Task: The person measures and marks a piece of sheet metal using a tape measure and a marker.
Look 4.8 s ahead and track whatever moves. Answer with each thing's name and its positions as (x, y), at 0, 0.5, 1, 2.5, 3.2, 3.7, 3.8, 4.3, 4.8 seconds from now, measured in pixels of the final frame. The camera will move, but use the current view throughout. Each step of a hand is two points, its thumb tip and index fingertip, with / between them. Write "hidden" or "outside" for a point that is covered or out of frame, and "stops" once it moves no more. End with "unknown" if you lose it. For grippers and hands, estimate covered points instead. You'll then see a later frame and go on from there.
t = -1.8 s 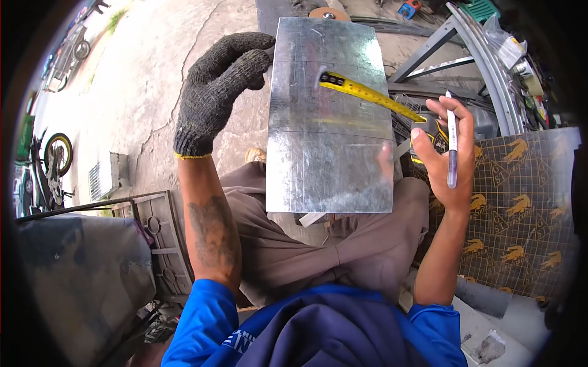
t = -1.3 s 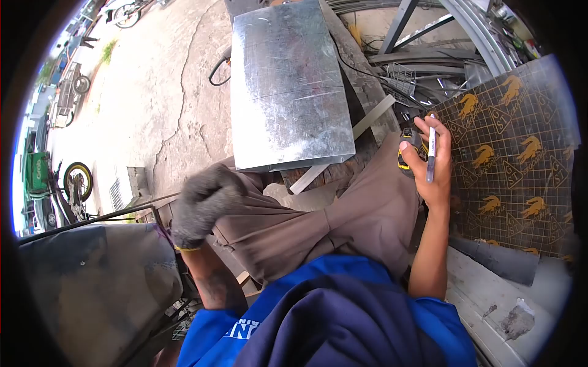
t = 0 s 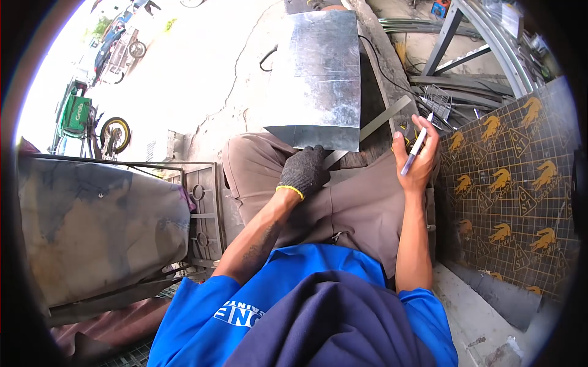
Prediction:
yellow and black tape measure: (410, 147) (378, 145) (387, 149) (385, 136) (380, 131) stops
white marker pen: (416, 147) (384, 153) (395, 156) (395, 121) (355, 168) stops
flat metal straightedge strip: (367, 131) (370, 138) (413, 148) (310, 100) (327, 95) stops
left hand: (324, 174)/(320, 156) (338, 181)/(338, 167) (365, 178)/(371, 174) (274, 108)/(270, 97) (318, 85)/(324, 45) stops
right hand: (398, 135)/(421, 119) (358, 144)/(378, 128) (370, 147)/(388, 133) (390, 104)/(395, 97) (322, 163)/(339, 138) stops

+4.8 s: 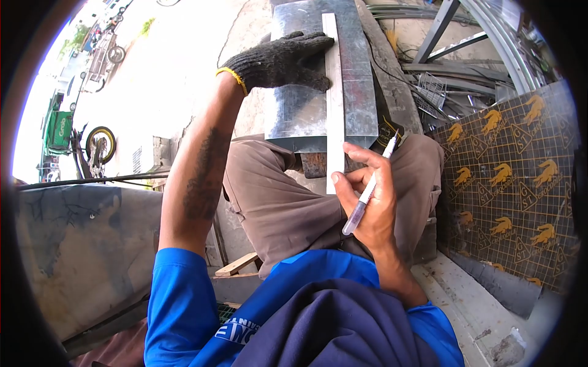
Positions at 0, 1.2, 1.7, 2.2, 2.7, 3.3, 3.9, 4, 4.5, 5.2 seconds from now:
white marker pen: (370, 185) (369, 185) (413, 79) (369, 24) (375, 27) (387, 58) (388, 34) (395, 55) (331, 168) (279, 160)
flat metal straightedge strip: (334, 103) (335, 102) (334, 101) (335, 102) (335, 102) (335, 102) (334, 101) (335, 101) (326, 98) (276, 98)
right hand: (335, 179)/(352, 152) (337, 179)/(353, 156) (413, 52)/(381, 55) (354, 12)/(347, 18) (361, 17)/(351, 24) (369, 55)/(362, 57) (370, 11)/(359, 21) (372, 33)/(366, 40) (311, 171)/(318, 142) (268, 169)/(264, 139)

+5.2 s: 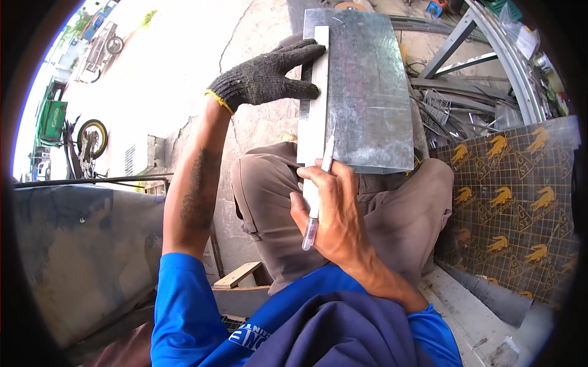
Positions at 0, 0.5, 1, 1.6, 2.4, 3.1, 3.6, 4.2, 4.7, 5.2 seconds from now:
white marker pen: (319, 191) (320, 194) (321, 193) (325, 192) (327, 192) (326, 193) (337, 191) (373, 35) (370, 42) (381, 82)
right hand: (302, 197)/(306, 167) (304, 194)/(306, 168) (306, 194)/(308, 168) (308, 195)/(310, 169) (309, 195)/(312, 167) (307, 196)/(311, 168) (308, 194)/(321, 167) (354, 27)/(353, 33) (349, 33)/(348, 42) (358, 72)/(356, 81)

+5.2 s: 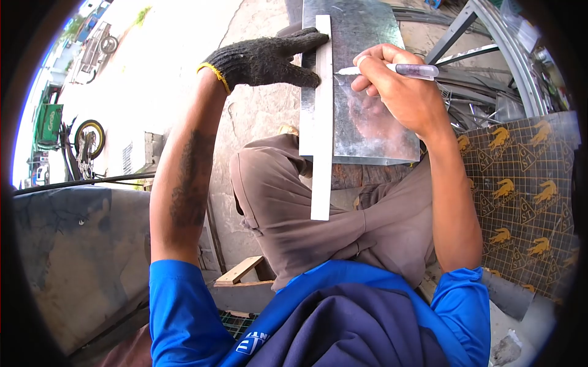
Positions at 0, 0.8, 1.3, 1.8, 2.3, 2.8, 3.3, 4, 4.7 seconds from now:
galvanized sheet metal box: (357, 81) (357, 81) (357, 82) (341, 70) (351, 75) (353, 58) (352, 59) hidden hidden
white marker pen: (386, 71) (379, 206) (455, 228) (453, 227) (449, 224) (448, 217) (438, 249) (418, 243) (429, 204)
flat metal straightedge strip: (323, 116) (343, 136) (453, 136) (461, 149) (466, 147) (460, 141) (413, 169) (369, 189) (373, 176)
left hand: (312, 78)/(321, 36) (311, 193)/(310, 180) (340, 113)/(343, 107) (301, 103)/(293, 89) (278, 105)/(272, 86) (277, 72)/(281, 46) (273, 73)/(265, 60) unknown
right hand: (362, 60)/(359, 70) (362, 208)/(376, 190) (435, 214)/(454, 218) (439, 214)/(453, 218) (433, 210)/(447, 217) (433, 203)/(445, 211) (411, 252)/(434, 249) (399, 244)/(413, 238) (415, 209)/(426, 196)

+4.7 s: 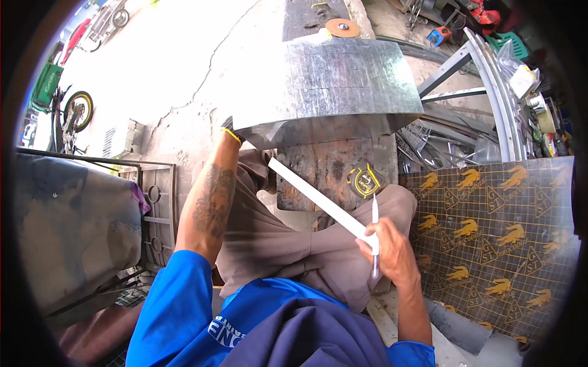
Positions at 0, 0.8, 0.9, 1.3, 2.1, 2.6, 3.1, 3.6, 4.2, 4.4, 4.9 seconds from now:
yellow and black tape measure: (364, 182) (364, 182) (364, 182) (366, 179) (338, 196) (327, 212) (323, 223) (314, 225) (310, 236) (303, 234) (265, 128)
white marker pen: (375, 237) (403, 174) (402, 172) (402, 168) (403, 175) (365, 215) (359, 226) (349, 231) (403, 273) (416, 274) (477, 134)
flat metal straightedge strip: (323, 203) (332, 166) stops
right hand: (361, 240)/(372, 229) (384, 173)/(400, 165) (384, 169)/(400, 162) (385, 168)/(399, 160) (389, 164)/(398, 161) (339, 218)/(347, 205) (330, 228)/(342, 218) (326, 229)/(336, 219) (391, 263)/(397, 256) (401, 265)/(409, 256) (463, 111)/(465, 101)

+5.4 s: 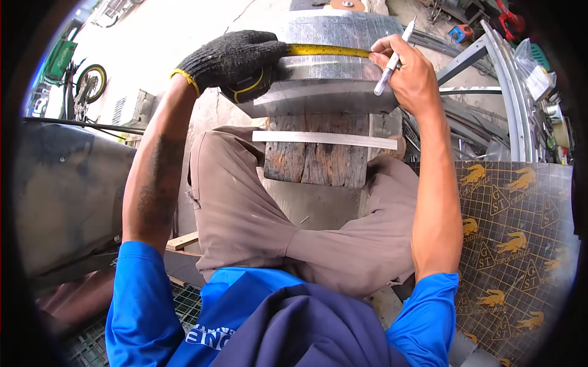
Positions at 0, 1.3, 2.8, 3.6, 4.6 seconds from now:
yellow and black tape measure: (248, 83) (225, 87) (229, 82) (226, 80) (232, 81)
left hand: (260, 67)/(279, 49) (268, 64)/(254, 70) (267, 63)/(253, 63) stops

